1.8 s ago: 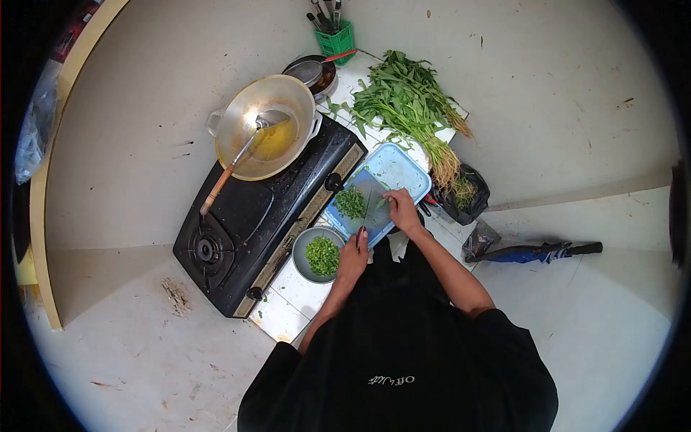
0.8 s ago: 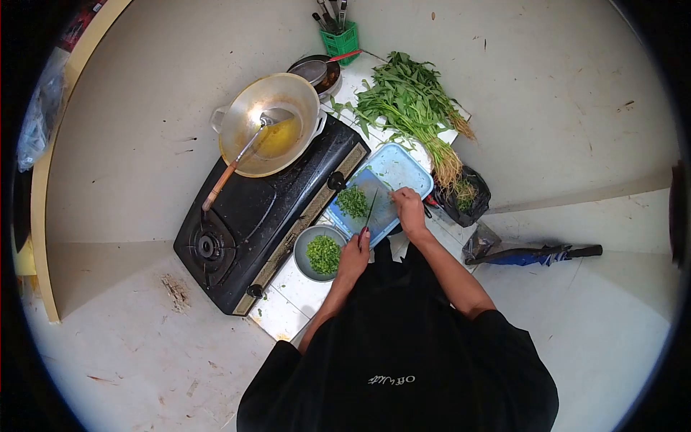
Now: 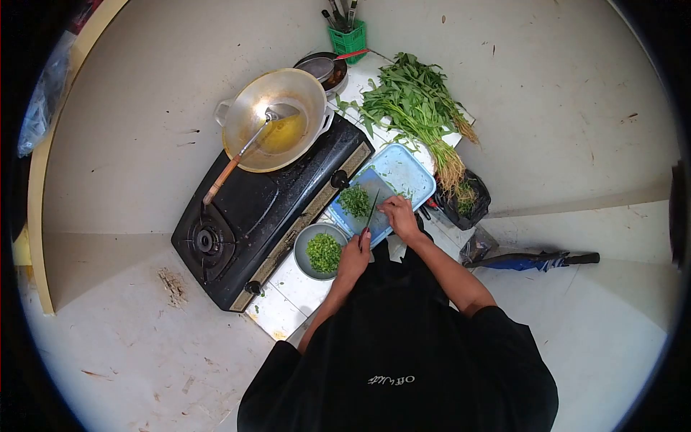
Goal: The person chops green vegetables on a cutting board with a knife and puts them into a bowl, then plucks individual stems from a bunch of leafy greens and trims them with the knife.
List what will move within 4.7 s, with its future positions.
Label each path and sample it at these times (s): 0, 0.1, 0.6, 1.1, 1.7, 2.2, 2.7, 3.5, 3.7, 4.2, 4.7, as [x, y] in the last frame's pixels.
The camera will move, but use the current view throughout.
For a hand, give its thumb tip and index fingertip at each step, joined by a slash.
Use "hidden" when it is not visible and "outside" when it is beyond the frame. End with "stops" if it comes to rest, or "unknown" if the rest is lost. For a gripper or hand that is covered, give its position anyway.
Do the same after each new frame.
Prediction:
left hand: [368, 231]/[363, 241] [368, 231]/[363, 241] [371, 232]/[365, 240] [374, 232]/[369, 241] [377, 237]/[371, 243] [379, 234]/[373, 240] [377, 234]/[372, 240] [378, 239]/[371, 245] [375, 232]/[369, 237] [379, 228]/[375, 235] [373, 230]/[368, 236]

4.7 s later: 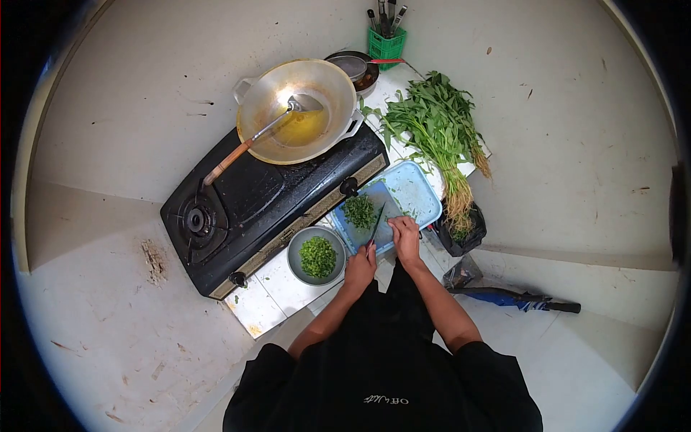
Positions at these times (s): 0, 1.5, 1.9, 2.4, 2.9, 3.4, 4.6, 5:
right hand: [393, 222]/[391, 218] [395, 223]/[393, 219] [396, 221]/[397, 211] [396, 222]/[399, 210] [397, 221]/[402, 209] stops

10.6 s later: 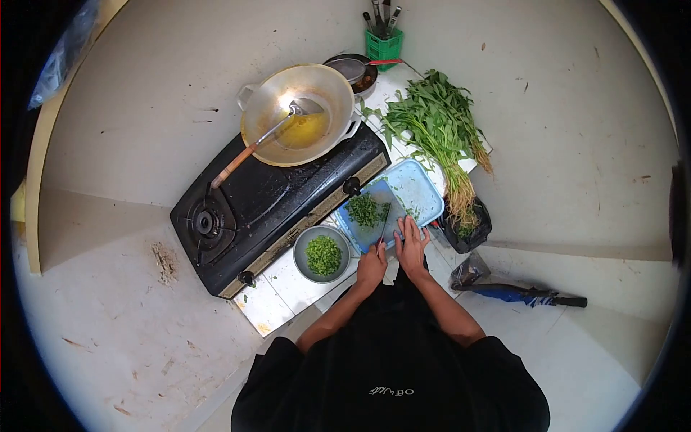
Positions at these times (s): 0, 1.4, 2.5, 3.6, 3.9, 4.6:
red-handled kitchen knife: [381, 238] [369, 230] [378, 231] [377, 239] [369, 241] [352, 259]
pile of chopped greens: [365, 211] [365, 213] [373, 219] [367, 221] [371, 210] [327, 244]
left hand: [383, 243]/[377, 247] [369, 240]/[366, 252] [377, 241]/[374, 248] [378, 251]/[379, 258] [372, 249]/[369, 254] [363, 260]/[357, 265]
right hand: [399, 231]/[405, 213] [370, 206]/[363, 191] [372, 215]/[367, 197] [378, 219]/[363, 217] [373, 211]/[359, 203] [315, 234]/[309, 233]

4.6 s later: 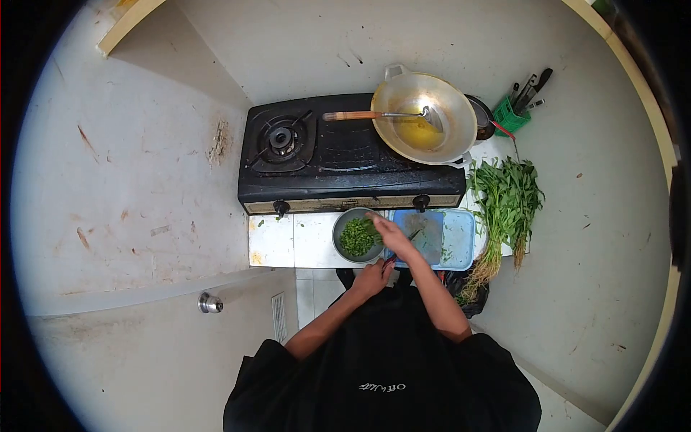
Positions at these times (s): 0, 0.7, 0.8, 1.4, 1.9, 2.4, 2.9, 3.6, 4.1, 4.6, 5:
red-handled kitchen knife: [395, 256] [405, 252] [413, 246] [453, 241] [490, 248] stops
pile of chopped greens: [368, 231] [354, 235] stops
leafy green stem: hidden hidden hidden hidden hidden hidden [489, 200] [460, 211] stops
leafy green stem: hidden hidden hidden hidden hidden hidden hidden hidden hidden [496, 221] [510, 217]
left hand: [392, 263]/[382, 264] [387, 268]/[382, 266] [388, 267]/[384, 265] [414, 249]/[408, 241] [461, 236]/[458, 227] [507, 228]/[505, 224] [502, 209]/[499, 211] [475, 207]/[468, 205] [506, 226]/[502, 223] [504, 224]/[500, 221] [524, 207]/[523, 204]
right hand: [374, 217]/[367, 212] [363, 236]/[358, 229] [363, 241]/[358, 235] [490, 231]/[500, 225] [497, 236]/[503, 234] [498, 241]/[498, 237] [501, 243]/[498, 237] [498, 243]/[497, 239] [496, 242]/[500, 234] stops

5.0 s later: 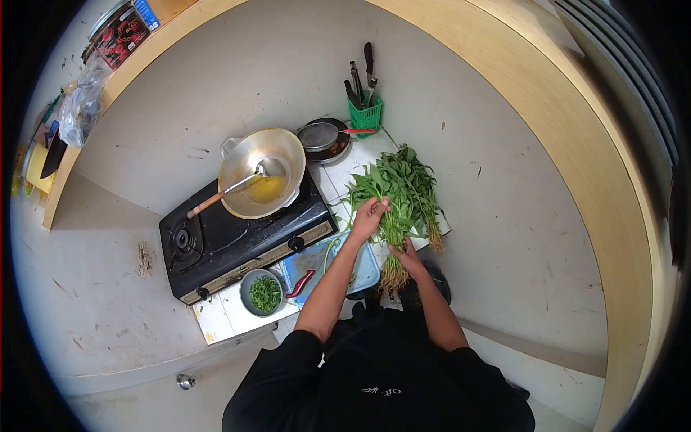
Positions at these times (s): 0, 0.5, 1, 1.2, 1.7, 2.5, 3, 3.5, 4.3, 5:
leafy green stem: [382, 216] [373, 213] [333, 194] [304, 225] [329, 246] stops
leafy green stem: hidden hidden hidden hidden hidden hidden hidden [391, 223] [373, 202] [279, 219]
left hand: [387, 199]/[390, 196] [379, 179]/[372, 187] [313, 137]/[319, 149] [329, 177]/[323, 184] [385, 225]/[383, 224] [394, 222]/[392, 221] [382, 215]/[371, 205] [394, 218]/[386, 217] [363, 171]/[366, 176] [305, 164]/[315, 170]

